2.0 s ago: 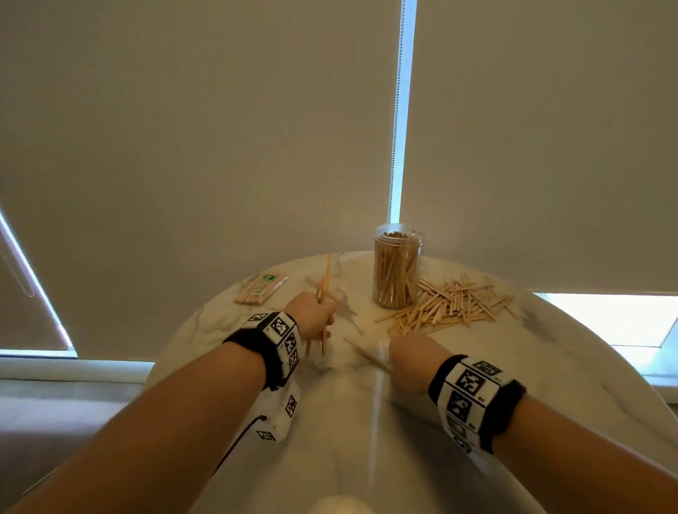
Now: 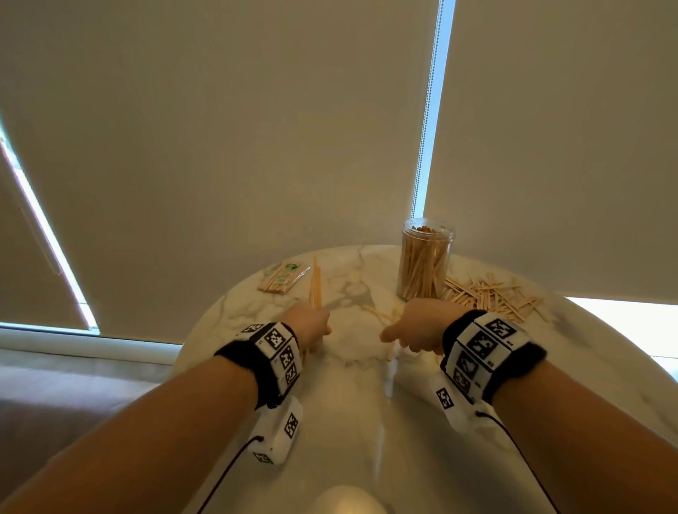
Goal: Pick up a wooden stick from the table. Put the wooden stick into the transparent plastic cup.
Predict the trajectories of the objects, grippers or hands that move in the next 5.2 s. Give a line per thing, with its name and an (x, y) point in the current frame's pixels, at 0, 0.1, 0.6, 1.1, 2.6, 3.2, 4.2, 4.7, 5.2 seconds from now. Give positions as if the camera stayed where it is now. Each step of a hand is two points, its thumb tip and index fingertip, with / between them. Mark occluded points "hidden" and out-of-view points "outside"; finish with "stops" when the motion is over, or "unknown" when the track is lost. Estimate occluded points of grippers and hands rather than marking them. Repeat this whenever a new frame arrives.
small bunch of wooden sticks: (316, 291) (316, 295) (336, 297) (373, 267) (406, 242) (399, 262) (395, 266) (402, 273) (442, 235)
left hand: (324, 316)/(329, 327) (321, 305)/(329, 308) (336, 287)/(352, 292) (373, 253)/(384, 257) (402, 209)/(411, 250) (376, 205)/(401, 251) (371, 215)/(398, 239) (383, 236)/(394, 229) (401, 244)/(397, 234)
right hand: (384, 335)/(406, 346) (382, 330)/(402, 338) (383, 305)/(383, 320) (385, 273)/(376, 282) (434, 248)/(434, 245) (424, 243)/(420, 243) (407, 298)/(411, 315) (403, 285)/(410, 304) (467, 233)/(460, 268)

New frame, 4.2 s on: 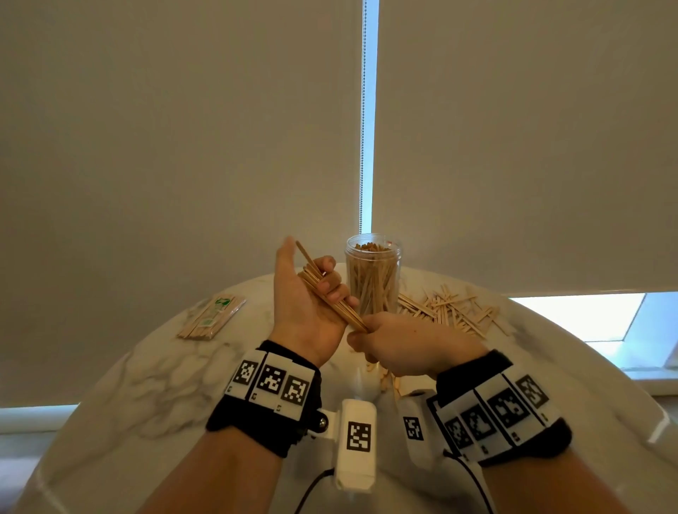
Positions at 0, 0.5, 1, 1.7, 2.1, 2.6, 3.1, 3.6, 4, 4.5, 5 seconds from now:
small bunch of wooden sticks: (332, 299) (342, 306) (384, 256) (374, 258) (376, 264) (376, 265) hidden hidden hidden hidden hidden
thick bundle of wooden sticks: (445, 313) (445, 313) (445, 313) (445, 313) (445, 313) (445, 313) (445, 313) (420, 328) (418, 369) (397, 472) (450, 502)
left hand: (296, 239)/(331, 266) (315, 263)/(328, 253) (340, 269)/(336, 256) (379, 282)/(348, 242) (386, 277)/(345, 242) (379, 278)/(347, 242) (405, 334)/(367, 325) (384, 358)/(369, 346) (369, 397)/(353, 375) (369, 467)/(352, 443) (299, 433)/(311, 443)
right hand: (350, 337)/(358, 356) (343, 321)/(355, 343) (411, 252)/(409, 294) (371, 242)/(382, 243) (365, 249)/(376, 247) (356, 238)/(362, 244) (476, 291)/(498, 293) (415, 335)/(426, 328) (402, 377)/(416, 369) (388, 387)/(401, 391) (413, 430)/(418, 441)

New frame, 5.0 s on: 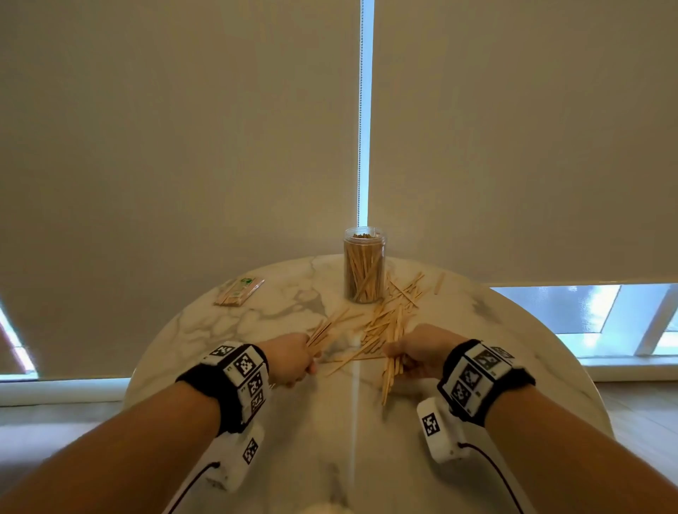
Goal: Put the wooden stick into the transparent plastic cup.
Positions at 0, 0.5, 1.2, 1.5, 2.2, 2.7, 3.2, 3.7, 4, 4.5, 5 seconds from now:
thick bundle of wooden sticks: (388, 346) (363, 314) (337, 284) (318, 283) (335, 258) (368, 266) (367, 279) (328, 273) (320, 275) (309, 280) (340, 284)
left hand: (309, 354)/(317, 362) (326, 300)/(338, 307) (337, 266)/(345, 272) (318, 256)/(323, 263) (349, 243)/(358, 260) (390, 268)/(381, 284) (387, 269)/(385, 285) (310, 229)/(323, 245) (298, 233)/(312, 248) (290, 244)/(306, 253) (336, 247)/(347, 262)
right hand: (386, 354)/(389, 360) (355, 324)/(357, 341) (349, 300)/(345, 303) (345, 315)/(348, 320) (352, 315)/(348, 322) (421, 187)/(424, 172) (359, 238)/(357, 223) (356, 308)/(358, 314) (363, 304)/(366, 320) (401, 278)/(402, 294) (357, 289)/(367, 309)

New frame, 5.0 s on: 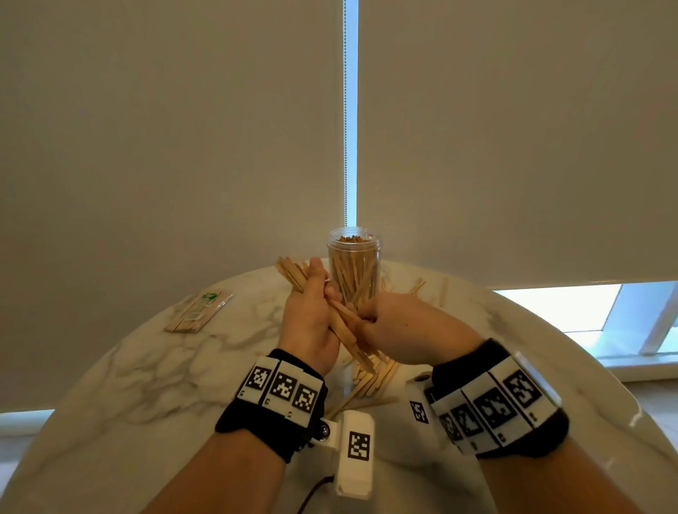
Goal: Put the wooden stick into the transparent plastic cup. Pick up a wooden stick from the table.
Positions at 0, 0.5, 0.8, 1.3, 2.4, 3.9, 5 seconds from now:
thick bundle of wooden sticks: (323, 307) (315, 291) (341, 280) (358, 300) (361, 300) (358, 240) (358, 253)
left hand: (316, 258)/(331, 278) (304, 249)/(325, 269) (348, 248)/(355, 254) (327, 251)/(352, 251) (321, 225)/(352, 260) (375, 267)/(332, 228) (374, 267)/(330, 230)
right hand: (345, 316)/(360, 344) (329, 329)/(336, 324) (355, 307)/(371, 321) (368, 321)/(379, 326) (363, 305)/(377, 308) (345, 243)/(367, 230) (349, 241)/(347, 239)

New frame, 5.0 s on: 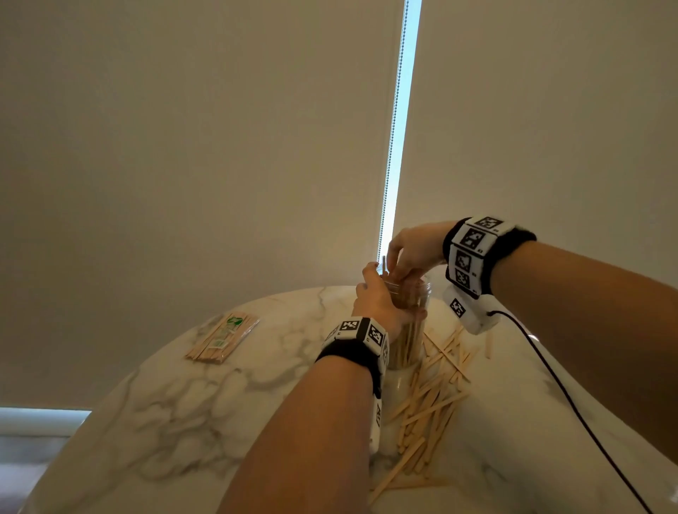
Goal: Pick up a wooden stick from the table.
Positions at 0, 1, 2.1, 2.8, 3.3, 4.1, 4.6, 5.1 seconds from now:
medium bundle of wooden sticks: (426, 411) (426, 411) (413, 443) (367, 386) (411, 488) (381, 455) (392, 448) (417, 477)
left hand: (425, 312)/(374, 264) (409, 352)/(355, 310) (348, 484)/(350, 452) (376, 357)/(393, 364) (447, 424)/(444, 480) (291, 352)/(378, 465) (333, 351)/(402, 403) (368, 371)/(437, 371)
right hand: (397, 279)/(394, 276) (439, 325)/(435, 327) (468, 431)/(457, 431) (382, 422)/(363, 417) (397, 337)/(373, 365) outside outside outside

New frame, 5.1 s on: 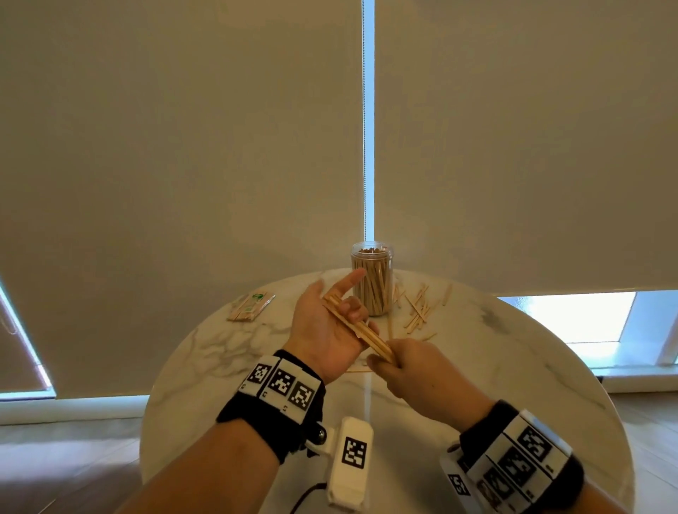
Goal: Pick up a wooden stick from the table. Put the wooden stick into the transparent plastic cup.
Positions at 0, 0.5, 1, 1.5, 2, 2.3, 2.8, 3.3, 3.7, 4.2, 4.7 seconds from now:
medium bundle of wooden sticks: (360, 330) (365, 322) (391, 239) (375, 243) (376, 255) (375, 260) hidden hidden hidden hidden hidden
few thin wooden sticks: hidden hidden (389, 359) (389, 359) (389, 359) (389, 359) (389, 359) (375, 365) (360, 370) (390, 368) (372, 347)
single wooden stick: (270, 357) (270, 357) (270, 357) (270, 357) (270, 357) (270, 357) (283, 363) (295, 368) (308, 369) (316, 324) (356, 317)
left hand: (332, 280)/(367, 278) (327, 286)/(334, 275) (350, 273)/(350, 271) (390, 265)/(357, 241) (389, 267)/(355, 241) (388, 267)/(354, 242) (383, 266)/(335, 243) (287, 376)/(291, 360) (287, 366)/(284, 366) (322, 327)/(324, 345) (352, 308)/(375, 326)
right hand: (365, 356)/(382, 376) (360, 326)/(375, 336) (397, 226)/(406, 241) (366, 233)/(379, 222) (371, 245)/(376, 242) (369, 249)/(368, 249) (363, 235)/(365, 238) (394, 364)/(397, 352) (381, 370)/(393, 368) (398, 385)/(410, 389) (356, 332)/(355, 341)

